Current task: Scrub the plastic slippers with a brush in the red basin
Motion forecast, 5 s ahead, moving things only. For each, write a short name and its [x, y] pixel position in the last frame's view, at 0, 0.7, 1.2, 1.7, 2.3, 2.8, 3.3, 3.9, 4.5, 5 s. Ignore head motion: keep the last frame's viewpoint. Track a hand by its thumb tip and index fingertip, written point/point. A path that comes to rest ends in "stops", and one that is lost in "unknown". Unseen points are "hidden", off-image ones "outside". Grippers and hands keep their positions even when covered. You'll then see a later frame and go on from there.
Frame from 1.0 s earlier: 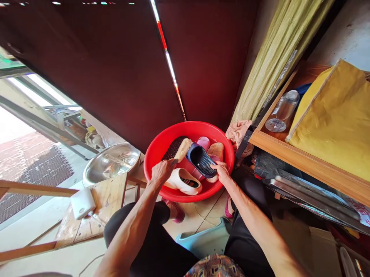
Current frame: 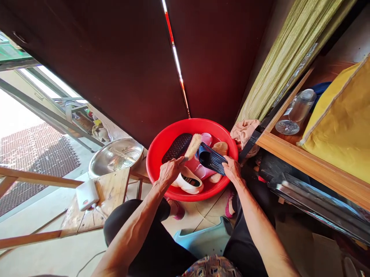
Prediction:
scrub brush with pale bristles: [193, 148] [197, 151] [212, 168] [208, 155] [207, 156] [206, 157] [196, 150] [181, 139] [183, 137] [175, 137]
navy blue slipper: [212, 159] [213, 159] [211, 160] [208, 160] [207, 153] [208, 161] [209, 155] [195, 168] [184, 166] [184, 166]
pink slipper: [206, 140] [206, 140] [206, 140] [206, 140] [206, 140] [206, 140] [206, 140] [206, 140] [206, 140] [183, 135]
left hand: [186, 162]/[185, 159] [191, 167]/[190, 166] [201, 182]/[203, 180] [205, 160]/[206, 162] unknown

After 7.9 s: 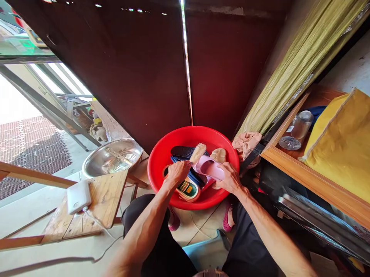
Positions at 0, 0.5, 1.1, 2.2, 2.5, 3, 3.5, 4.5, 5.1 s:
scrub brush with pale bristles: [197, 155] [187, 155] [210, 155] [217, 167] [198, 157] [197, 153] [203, 153] [223, 167] [211, 168]
pink slipper: [210, 168] [207, 165] [212, 160] [221, 161] [212, 155] [216, 160] [215, 165] [213, 168] [210, 164]
left hand: [190, 164]/[189, 166] [184, 164]/[184, 167] [199, 170]/[200, 167] [204, 183]/[205, 176] [193, 168]/[194, 169] [192, 168]/[193, 167] [200, 172]/[199, 164] [217, 176]/[215, 186] [214, 177]/[213, 184]
right hand: [219, 180]/[216, 166] [213, 177]/[216, 161] [216, 161]/[214, 165] [231, 159]/[223, 166] [219, 166]/[218, 167] [217, 171]/[224, 157] [214, 168]/[215, 168] [230, 186]/[228, 176] [214, 183]/[213, 173]

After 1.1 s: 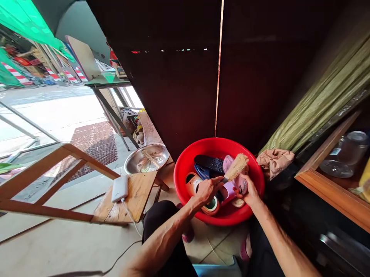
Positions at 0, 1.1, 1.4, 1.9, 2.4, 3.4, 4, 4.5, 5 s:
scrub brush with pale bristles: [234, 168] [241, 182] [221, 168] [220, 164] [227, 165] [248, 183] [234, 182] [237, 185] [246, 209]
pink slipper: [236, 174] [244, 176] [236, 169] [239, 174] [238, 180] [236, 183] [232, 178] stops
left hand: [223, 182]/[223, 179] [226, 197]/[228, 189] [216, 179]/[217, 180] [215, 179]/[215, 178] [223, 184]/[221, 176] [239, 192]/[237, 203] [236, 193]/[234, 200] unknown
right hand: [240, 175]/[237, 179] [257, 176]/[248, 182] [244, 182]/[242, 182] [240, 187]/[249, 173] [238, 182]/[238, 183] [256, 206]/[254, 194] [237, 199]/[235, 188] [241, 201]/[240, 190] [261, 237]/[257, 223]

